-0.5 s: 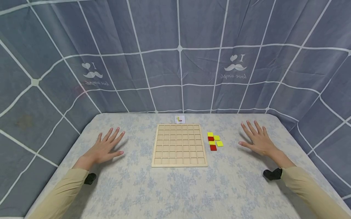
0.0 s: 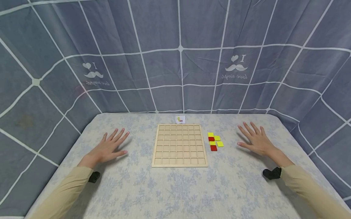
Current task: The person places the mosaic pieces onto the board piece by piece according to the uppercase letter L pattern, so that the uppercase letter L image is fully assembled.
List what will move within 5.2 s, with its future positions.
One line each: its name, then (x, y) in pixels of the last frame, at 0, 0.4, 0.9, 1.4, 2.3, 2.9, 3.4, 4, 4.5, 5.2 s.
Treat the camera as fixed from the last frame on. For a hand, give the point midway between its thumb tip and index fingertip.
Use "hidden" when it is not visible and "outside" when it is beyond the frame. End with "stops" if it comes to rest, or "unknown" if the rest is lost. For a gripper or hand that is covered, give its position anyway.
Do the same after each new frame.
yellow square tile: (220, 144) (220, 144) (220, 144) (220, 144) (220, 144) (220, 144) (213, 140) (193, 134) (180, 130) (173, 131)
right hand: (237, 135) (232, 136) (223, 138) (220, 143) (221, 146) (221, 145) (214, 141) (194, 135) (180, 131) (173, 132)

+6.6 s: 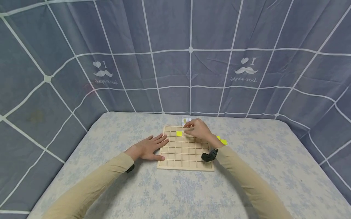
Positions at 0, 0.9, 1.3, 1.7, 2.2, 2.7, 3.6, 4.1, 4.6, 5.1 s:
yellow square tile: (224, 142) (224, 142) (224, 142) (224, 142) (224, 142) (224, 142) (214, 137) (196, 136) (185, 138) (180, 138)
right hand: (183, 130) (207, 128) (218, 133) (223, 141) (224, 144) (225, 144) (214, 139) (196, 137) (185, 139) (180, 139)

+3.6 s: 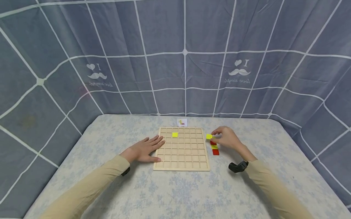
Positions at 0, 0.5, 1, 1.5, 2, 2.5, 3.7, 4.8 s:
yellow square tile: (209, 136) (192, 136) (181, 138) (176, 139) stops
right hand: (209, 138) (192, 137) (180, 139) (176, 140) (175, 140) (174, 140) (199, 132) (215, 138)

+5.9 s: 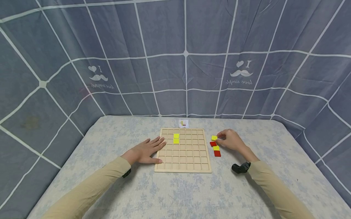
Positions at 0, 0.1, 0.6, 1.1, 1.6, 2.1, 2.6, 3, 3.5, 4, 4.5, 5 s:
yellow square tile: (214, 138) (214, 137) (209, 136) (198, 140) (187, 141) (177, 145) stops
right hand: (215, 139) (215, 139) (209, 138) (198, 142) (186, 143) (177, 145) (176, 147) (176, 148) (176, 148) (177, 147) (187, 140) (204, 137)

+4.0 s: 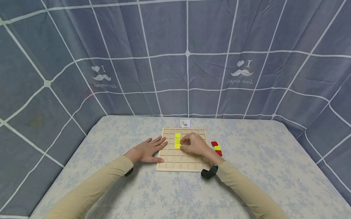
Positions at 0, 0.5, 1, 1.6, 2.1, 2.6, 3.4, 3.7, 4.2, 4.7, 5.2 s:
yellow square tile: (217, 148) (217, 148) (217, 148) (217, 148) (217, 148) (218, 148) (218, 147) (219, 147) (222, 143) (212, 141) (197, 143)
right hand: (179, 146) (188, 139) (205, 136) (217, 142) (219, 147) (218, 147) (219, 148) (221, 148) (223, 146) (212, 142) (197, 144)

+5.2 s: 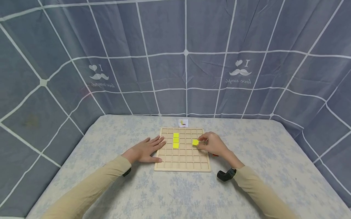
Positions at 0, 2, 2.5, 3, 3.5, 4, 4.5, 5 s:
yellow square tile: (195, 142) (175, 151) stops
right hand: (195, 144) (176, 152) (176, 152) (187, 145) (201, 139) (211, 141) (214, 144) (216, 143)

